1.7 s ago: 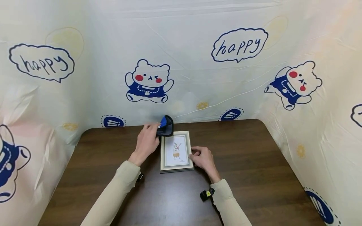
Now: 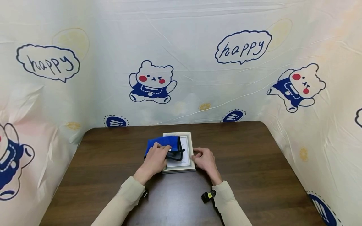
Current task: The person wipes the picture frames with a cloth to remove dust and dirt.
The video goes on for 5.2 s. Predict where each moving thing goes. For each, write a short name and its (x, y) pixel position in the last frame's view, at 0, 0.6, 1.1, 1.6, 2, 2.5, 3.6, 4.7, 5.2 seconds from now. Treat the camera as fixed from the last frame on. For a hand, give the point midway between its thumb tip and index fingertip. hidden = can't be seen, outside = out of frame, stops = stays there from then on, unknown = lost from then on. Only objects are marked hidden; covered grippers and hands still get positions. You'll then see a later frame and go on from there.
blue cleaning cloth with black trim: (165, 148) (165, 155) (165, 162) (167, 168) (179, 170) (182, 174) (176, 176) (160, 177) (150, 176)
left hand: (163, 152) (163, 161) (162, 168) (161, 172) (176, 178) (186, 180) (176, 182) (158, 183) (149, 183)

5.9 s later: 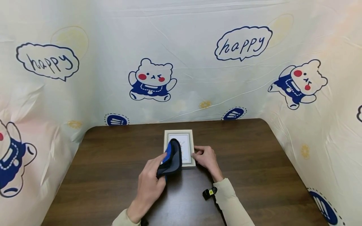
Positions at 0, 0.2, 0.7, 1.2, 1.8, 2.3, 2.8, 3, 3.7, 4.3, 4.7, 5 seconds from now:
blue cleaning cloth with black trim: (170, 159) (178, 160) (181, 165) (182, 172) (177, 171) (169, 172) (164, 172) (161, 172) (155, 167) (153, 139) (172, 126) (183, 126)
left hand: (156, 165) (166, 165) (181, 172) (182, 179) (176, 179) (167, 179) (161, 180) (158, 180) (149, 173) (144, 139) (160, 129) (172, 127)

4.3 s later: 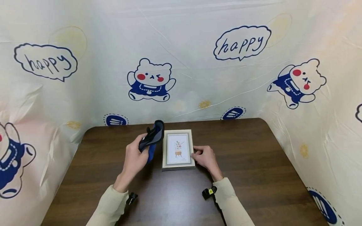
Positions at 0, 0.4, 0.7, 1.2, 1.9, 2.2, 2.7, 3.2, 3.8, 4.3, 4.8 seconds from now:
blue cleaning cloth with black trim: (152, 139) (172, 126) (182, 126) (178, 137) (172, 139) (166, 139) (158, 139) (163, 137) (173, 137) (176, 144) (175, 147)
left hand: (143, 140) (160, 129) (172, 127) (180, 143) (173, 145) (166, 145) (158, 143) (156, 140) (166, 140) (176, 148) (179, 156)

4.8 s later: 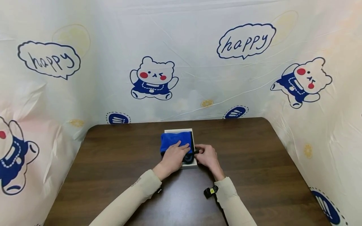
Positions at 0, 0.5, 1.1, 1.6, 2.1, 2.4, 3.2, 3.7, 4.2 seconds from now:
blue cleaning cloth with black trim: (177, 146) (175, 146) (169, 147) (164, 147) (162, 147) (159, 147) (175, 143) (178, 152) (176, 155)
left hand: (181, 154) (179, 156) (173, 156) (166, 155) (165, 155) (161, 152) (167, 147) (179, 154) (182, 164)

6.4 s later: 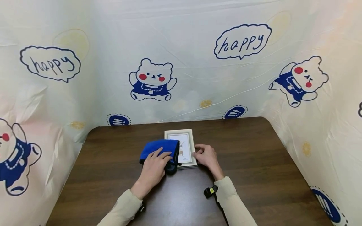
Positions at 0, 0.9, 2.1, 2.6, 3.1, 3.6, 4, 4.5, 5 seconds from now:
blue cleaning cloth with black trim: (160, 155) (177, 182) (187, 194) (186, 194) (184, 196) (190, 195) (195, 191) (210, 159) (216, 131)
left hand: (162, 161) (170, 172) (168, 186) (156, 163) (159, 148) stops
right hand: (188, 150) (189, 150) (197, 160) (198, 171) (190, 185) (189, 190) (194, 183) (211, 151) (213, 127)

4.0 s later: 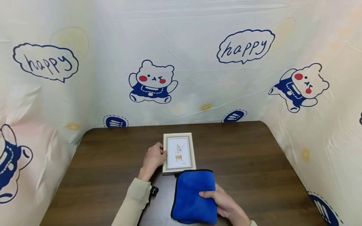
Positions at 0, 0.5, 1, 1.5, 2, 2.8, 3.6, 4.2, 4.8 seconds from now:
blue cleaning cloth with black trim: (195, 196) (211, 163) (217, 134) (203, 133) (198, 137) (198, 142) (195, 144) (196, 153) (198, 162)
right hand: (194, 188) (211, 156) (214, 131) (200, 131) (191, 136) (191, 143) (187, 151) (188, 159) (191, 168)

